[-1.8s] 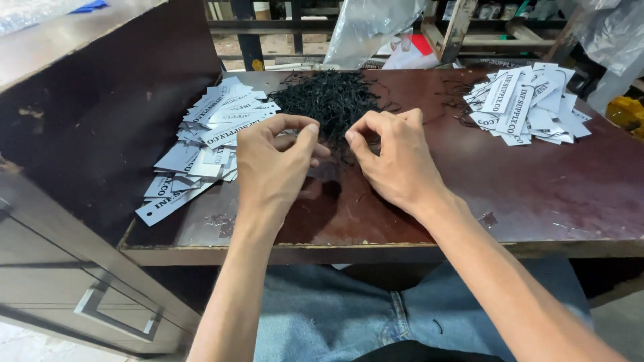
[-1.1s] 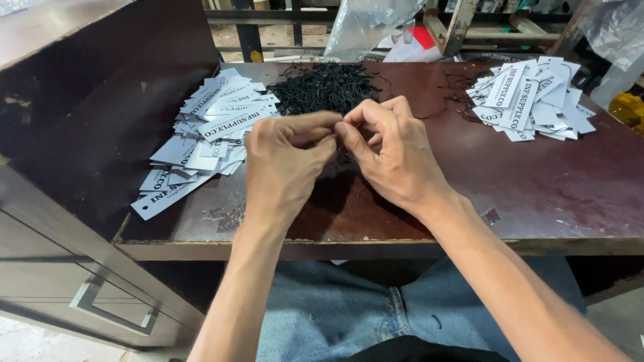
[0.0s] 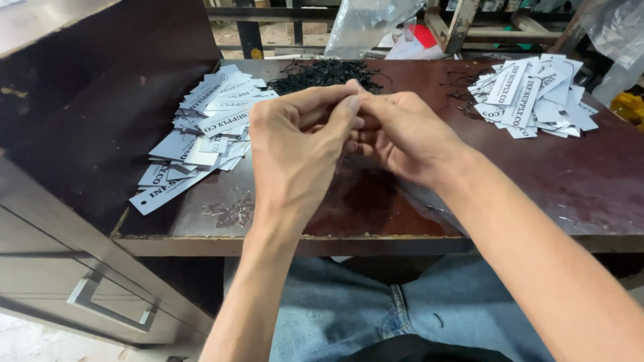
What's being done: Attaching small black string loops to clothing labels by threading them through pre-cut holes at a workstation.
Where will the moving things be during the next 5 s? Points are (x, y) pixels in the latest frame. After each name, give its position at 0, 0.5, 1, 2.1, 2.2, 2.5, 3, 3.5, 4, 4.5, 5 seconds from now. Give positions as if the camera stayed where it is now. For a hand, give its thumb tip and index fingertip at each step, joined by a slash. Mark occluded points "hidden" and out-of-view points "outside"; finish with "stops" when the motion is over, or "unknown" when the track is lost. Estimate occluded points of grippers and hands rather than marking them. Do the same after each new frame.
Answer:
white INF.SUPPLY.CO label: (231, 120) (231, 120) (231, 120) (231, 120) (231, 120) (231, 120) (267, 108) (268, 112) (315, 110) (338, 95) (349, 123)
black string loop: (357, 97) (358, 93) (362, 76) (369, 107) (368, 108) (367, 110) (366, 109) (360, 108) (361, 118) (364, 118) (372, 101)
left hand: (360, 100)/(365, 87) (363, 117)/(369, 113) (340, 118)/(341, 109) (246, 134)/(236, 115) (248, 133)/(237, 116) (261, 120)/(257, 99) (258, 99)/(263, 97) (234, 93)/(237, 106) (299, 120)/(309, 107) (340, 109)/(346, 86) (364, 107)/(373, 92)
right hand: (348, 84)/(341, 113) (355, 73)/(353, 78) (374, 47)/(384, 50) (375, 113)/(368, 113) (373, 116)/(366, 114) (372, 117)/(367, 117) (371, 117)/(365, 117) (357, 115)/(358, 114) (362, 125)/(360, 122) (367, 116)/(362, 117) (367, 108)/(360, 108)

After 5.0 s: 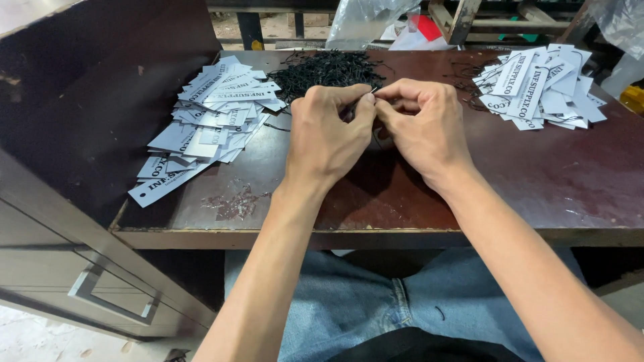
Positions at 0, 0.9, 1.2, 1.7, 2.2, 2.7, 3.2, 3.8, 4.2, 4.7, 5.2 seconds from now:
white INF.SUPPLY.CO label: (352, 111) (351, 125) (355, 116) (352, 140) (356, 131) (347, 118) (334, 103) (309, 96) (321, 95) (336, 95) (489, 11)
black string loop: (375, 93) (372, 97) (369, 90) (365, 99) (366, 93) (360, 86) (355, 76) (354, 82) (300, 70) (321, 70) (447, 56)
left hand: (367, 98)/(376, 84) (357, 101)/(367, 89) (348, 103)/(359, 95) (362, 96)/(366, 87) (364, 107)/(363, 86) (335, 92)/(330, 79) (312, 76)/(305, 76) (279, 78)/(276, 77) (295, 76)/(286, 71) (313, 67)/(306, 72) (308, 63)/(313, 70)
right hand: (370, 100)/(363, 100) (363, 101)/(352, 97) (373, 89)/(363, 91) (361, 103)/(358, 96) (367, 85)/(366, 82) (376, 81)/(375, 77) (394, 73)/(393, 71) (413, 84)/(405, 82) (389, 107)/(390, 94) (348, 117)/(349, 121) (493, 20)/(500, 19)

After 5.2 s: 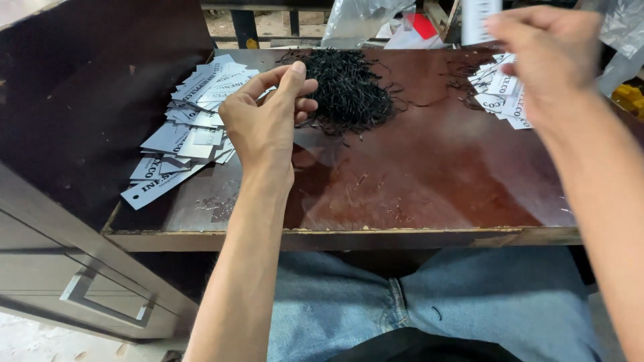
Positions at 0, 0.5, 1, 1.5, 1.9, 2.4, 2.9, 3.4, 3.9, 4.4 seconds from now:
white INF.SUPPLY.CO label: (481, 12) (523, 68) stops
black string loop: (440, 56) (527, 45) hidden hidden hidden hidden hidden hidden hidden hidden
black string loop: hidden hidden hidden (354, 106) (347, 90) (342, 101) (341, 94) (356, 94) (370, 87) (370, 76)
left hand: (301, 64)/(305, 72) (297, 71)/(304, 77) (299, 69)/(309, 77) (313, 86)/(320, 87) (334, 106)/(335, 70) (357, 102)/(355, 100) (359, 113)/(336, 93) (373, 114)/(352, 84) (357, 108)/(336, 86) (320, 97)/(315, 94)
right hand: (485, 20)/(492, 19) (529, 82)/(537, 83) (476, 62)/(475, 63) (359, 108)/(353, 110) (348, 89)/(350, 87) (340, 93)/(349, 85) (339, 93)/(343, 88) (348, 86)/(354, 78) (388, 64)/(397, 52) (413, 53)/(429, 41)

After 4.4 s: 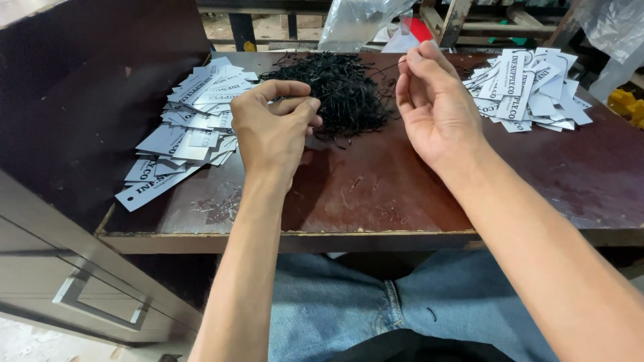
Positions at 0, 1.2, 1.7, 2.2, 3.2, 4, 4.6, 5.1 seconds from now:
white INF.SUPPLY.CO label: (221, 96) (221, 96) (221, 96) (221, 96) (221, 96) (221, 96) (243, 120) (239, 125)
black string loop: (367, 79) (355, 92) (345, 88) (345, 87) (354, 106) (360, 103) (369, 124) (369, 127)
left hand: (318, 99)/(312, 97) (292, 110)/(289, 101) (279, 103)/(276, 93) (280, 101)/(275, 92) (351, 100)/(332, 70) (240, 127)/(234, 101) (264, 124)/(240, 103) (262, 143)/(244, 115)
right hand: (410, 56)/(426, 45) (407, 71)/(416, 60) (399, 74)/(408, 69) (394, 78)/(408, 73) (344, 113)/(340, 106) (359, 94)/(358, 98) (353, 97)/(355, 103) (354, 99)/(355, 104)

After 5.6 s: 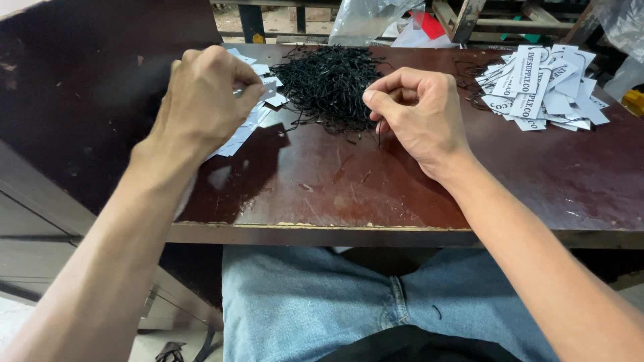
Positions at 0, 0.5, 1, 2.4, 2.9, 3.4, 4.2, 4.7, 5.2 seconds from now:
white INF.SUPPLY.CO label: (257, 99) (333, 107) (349, 113) (361, 132) (378, 134) (361, 115) (353, 92) (406, 65) (559, 72)
black string loop: (377, 121) (375, 118) (375, 109) (364, 94) (357, 93) (371, 77) (330, 68) (395, 36) (548, 57)
left hand: (264, 89)/(260, 86) (340, 84)/(343, 88) (357, 95)/(362, 100) (358, 89)/(362, 98) (366, 103)/(357, 82) (344, 89)/(334, 78) (326, 70)/(313, 61) (326, 66)/(313, 59) (317, 67)/(317, 70)
right hand: (363, 96)/(362, 101) (362, 94)/(363, 101) (369, 92)/(369, 100) (357, 103)/(356, 96) (354, 97)/(357, 89) (404, 54)/(405, 49) (411, 140)/(406, 131) (427, 111)/(419, 104) (556, 87)/(561, 88)

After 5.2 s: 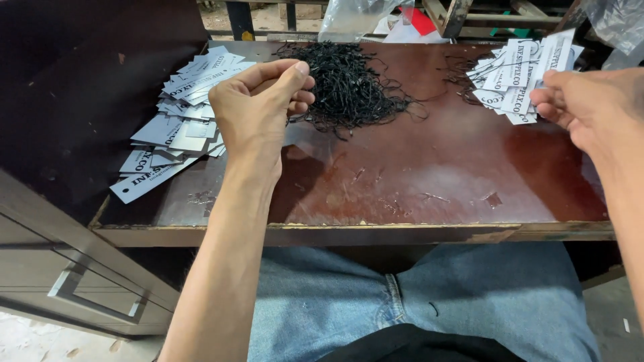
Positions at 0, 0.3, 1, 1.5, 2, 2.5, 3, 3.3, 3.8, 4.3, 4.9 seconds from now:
white INF.SUPPLY.CO label: hidden hidden hidden hidden hidden hidden hidden hidden (233, 76) (233, 76) (231, 51)
black string loop: (538, 50) (565, 47) (565, 47) hidden hidden hidden hidden hidden hidden hidden hidden
black string loop: (427, 98) (427, 98) (409, 101) (408, 73) (358, 98) (366, 100) (374, 115) (347, 110) (343, 90) (347, 101) (349, 97)
left hand: (306, 63)/(306, 66) (297, 81)/(301, 82) (298, 83)/(305, 85) (345, 83)/(347, 85) (347, 88)/(343, 90) (308, 71)/(306, 76) (330, 84)/(329, 81) (351, 99)/(339, 102) (348, 82)/(334, 94) (223, 75)/(201, 44) (194, 82)/(205, 84)
right hand: (546, 81)/(552, 82) (483, 74)/(488, 87) (411, 97)/(409, 105) (408, 59)/(404, 51) (352, 81)/(352, 73) (392, 104)/(384, 92) (414, 140)/(407, 146) (344, 123)/(336, 100) (339, 97)/(341, 97) (343, 100)/(342, 106) (348, 97)/(342, 92)

